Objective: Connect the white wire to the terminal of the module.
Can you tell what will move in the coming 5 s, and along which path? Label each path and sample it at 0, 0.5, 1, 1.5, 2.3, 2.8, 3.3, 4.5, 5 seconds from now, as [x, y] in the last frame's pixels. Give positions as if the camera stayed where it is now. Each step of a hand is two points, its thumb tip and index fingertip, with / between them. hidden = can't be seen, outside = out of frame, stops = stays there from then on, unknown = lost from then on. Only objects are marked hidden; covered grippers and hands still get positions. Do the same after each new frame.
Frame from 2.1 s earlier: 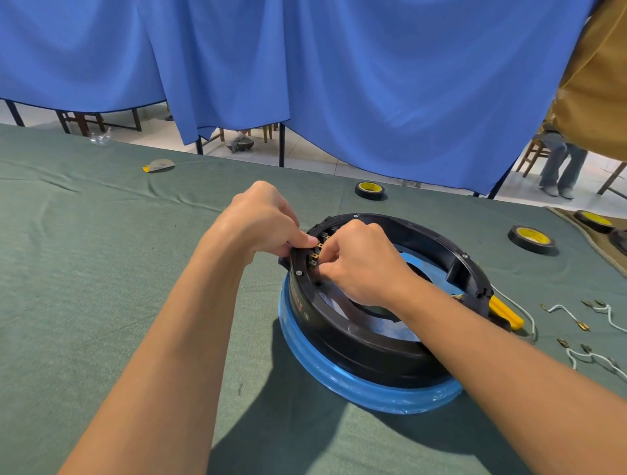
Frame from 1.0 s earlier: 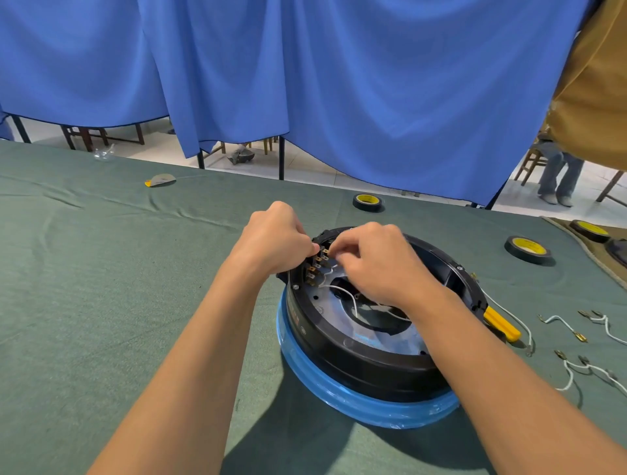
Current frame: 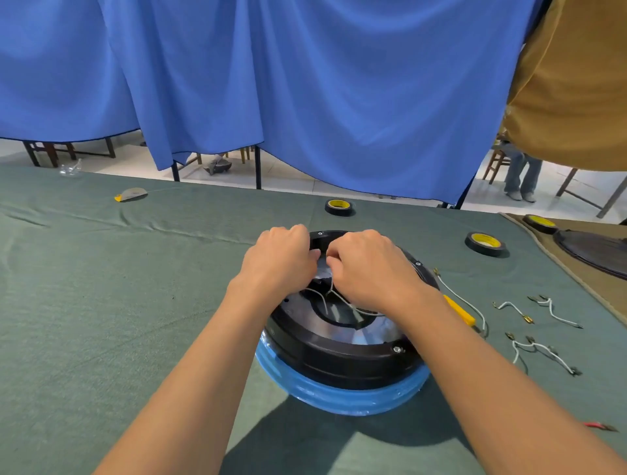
branched white wire with several connectors: [535, 347] [535, 347] [535, 347] [526, 336] [477, 304] [473, 272] [463, 255] [358, 243] [313, 262]
left hand: [314, 248]/[296, 251] [468, 299]/[443, 268] [452, 306]/[442, 268] [451, 303]/[442, 268] [457, 284]/[444, 294] [450, 270]/[443, 284] [442, 249]/[441, 269] [299, 229]/[302, 233] [292, 234]/[298, 235]
right hand: [331, 253]/[334, 264] [514, 296]/[501, 292] [520, 316]/[501, 317] [516, 332]/[498, 327] [476, 285]/[473, 237] [482, 258]/[469, 260] [461, 218]/[450, 223] [362, 202]/[355, 211] [319, 260]/[315, 261]

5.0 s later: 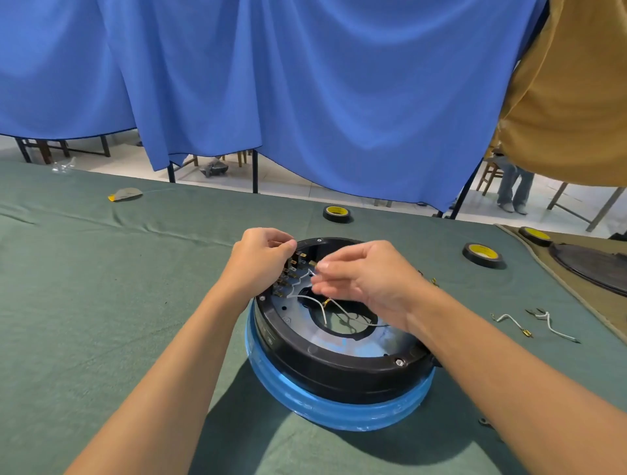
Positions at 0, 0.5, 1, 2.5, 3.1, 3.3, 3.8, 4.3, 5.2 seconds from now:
branched white wire with several connectors: [313, 269] [316, 256] [312, 270] [310, 271] [299, 280] [295, 281] stops
left hand: [292, 240]/[297, 241] [285, 266]/[273, 273] [284, 266]/[268, 269] [281, 262]/[265, 266] [287, 255]/[266, 264] [289, 259]/[271, 266] [289, 256]/[254, 255] [289, 256]/[261, 255] [290, 256]/[260, 252]
right hand: [319, 268]/[314, 268] [296, 301]/[291, 294] [285, 297]/[286, 289] [283, 307]/[277, 289] [311, 264]/[303, 265] [297, 270]/[297, 274] [302, 274]/[295, 277] [298, 273]/[297, 274] [299, 277]/[292, 276]

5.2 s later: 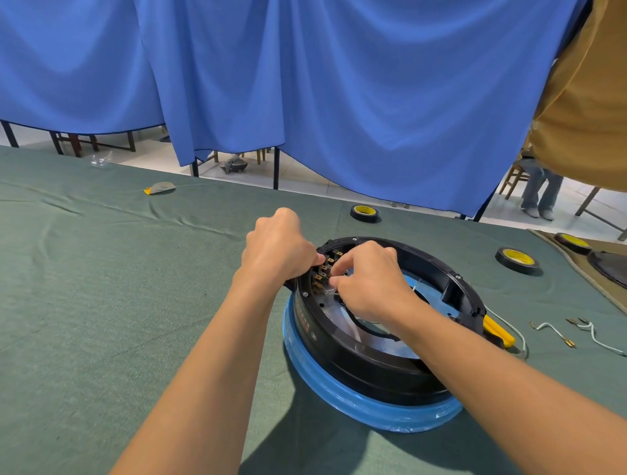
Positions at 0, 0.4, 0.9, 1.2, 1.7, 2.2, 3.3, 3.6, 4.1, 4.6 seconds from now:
left hand: [327, 253]/[297, 249] [325, 253]/[292, 251] [325, 252]/[296, 252] [325, 253]/[290, 250] [324, 254]/[288, 251] [323, 252]/[292, 254] [326, 246]/[316, 244] stops
right hand: [334, 275]/[328, 273] [336, 272]/[328, 275] [332, 269]/[326, 267] [334, 268]/[326, 267] [328, 268]/[330, 268] [327, 267]/[327, 262] [333, 258]/[339, 260] [338, 261]/[338, 257] [339, 266]/[336, 266] [339, 265]/[331, 261]

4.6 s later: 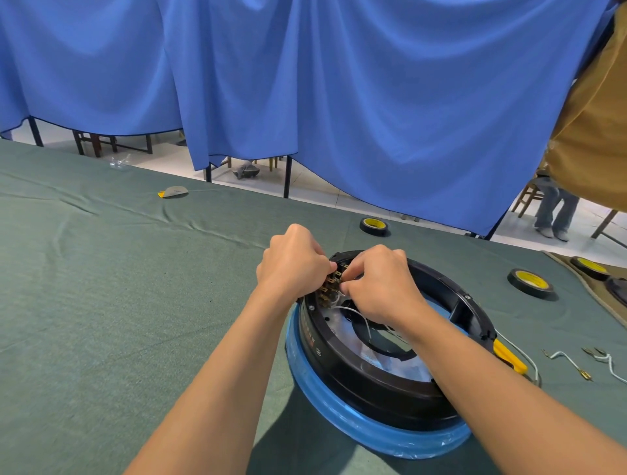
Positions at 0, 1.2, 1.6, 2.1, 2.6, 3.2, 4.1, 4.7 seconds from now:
branched white wire with several connectors: [340, 292] [358, 284] [346, 284] [349, 285] [348, 286] [352, 285] [346, 286] [359, 282]
left hand: [335, 259]/[326, 259] [336, 257]/[327, 260] [338, 253]/[340, 256] [337, 252]/[339, 253] [339, 251]/[339, 252] [338, 251]/[338, 252] [334, 258]/[329, 258] [336, 255]/[326, 256]
right hand: [346, 279]/[338, 274] [375, 263]/[358, 263] [343, 271]/[345, 268] [358, 274]/[350, 272] [351, 271]/[347, 266] [365, 277]/[349, 282] [345, 286]/[337, 277] [361, 278]/[357, 278]

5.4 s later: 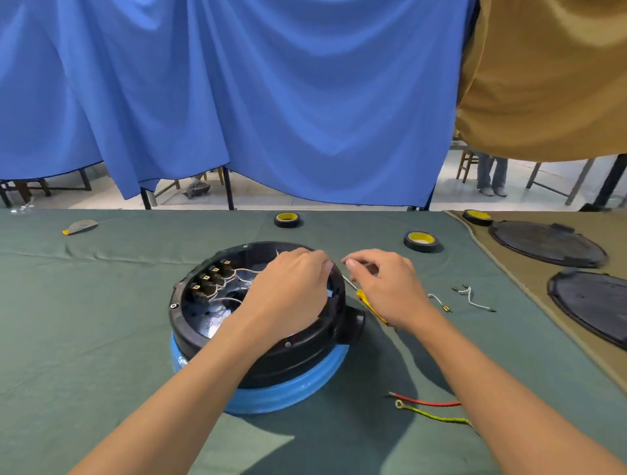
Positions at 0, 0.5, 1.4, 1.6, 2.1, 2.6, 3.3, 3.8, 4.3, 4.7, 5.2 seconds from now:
long white wire: [391, 301] [391, 301] [369, 269] [369, 267] [352, 255] [314, 254] [230, 278] [210, 297] [212, 306] [200, 295] [203, 297]
left hand: [323, 258]/[317, 279] [363, 289]/[353, 276] [362, 257]/[348, 222] [356, 243]/[346, 214] [340, 231]/[343, 237] [295, 223]/[306, 222] [180, 270]/[203, 263] [185, 278]/[196, 263] stops
right hand: [350, 260]/[341, 265] [406, 283]/[404, 281] [397, 286]/[391, 275] [389, 280]/[388, 284] [355, 262]/[355, 253] [302, 215]/[290, 211] [219, 257]/[218, 271] [213, 281]/[218, 298] [206, 283]/[210, 286] stops

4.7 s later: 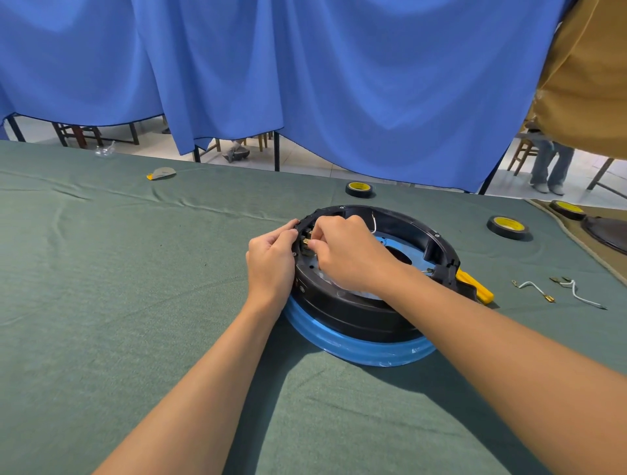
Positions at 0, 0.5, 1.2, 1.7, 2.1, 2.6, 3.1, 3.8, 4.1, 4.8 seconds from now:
long white wire: [311, 249] [313, 251] [339, 260] [351, 272] stops
short bent white wire: [535, 288] [535, 288] [535, 288] [522, 287] [511, 287] [462, 223] [418, 207] [338, 208] [328, 235] [324, 239]
left hand: [295, 231]/[300, 219] [297, 229]/[305, 218] [301, 226]/[316, 225] [425, 260]/[402, 258] [425, 265]/[410, 264] [446, 246]/[438, 251] [388, 209]/[402, 209] [326, 201]/[334, 201] [302, 222]/[303, 218] [299, 222]/[305, 216]
right hand: [307, 236]/[311, 241] [311, 236]/[312, 239] [330, 233]/[332, 238] [520, 271]/[500, 261] [523, 283]/[513, 272] [466, 215]/[471, 193] [428, 207]/[434, 186] [343, 205]/[340, 209] [333, 223]/[324, 233] [324, 232]/[319, 237]

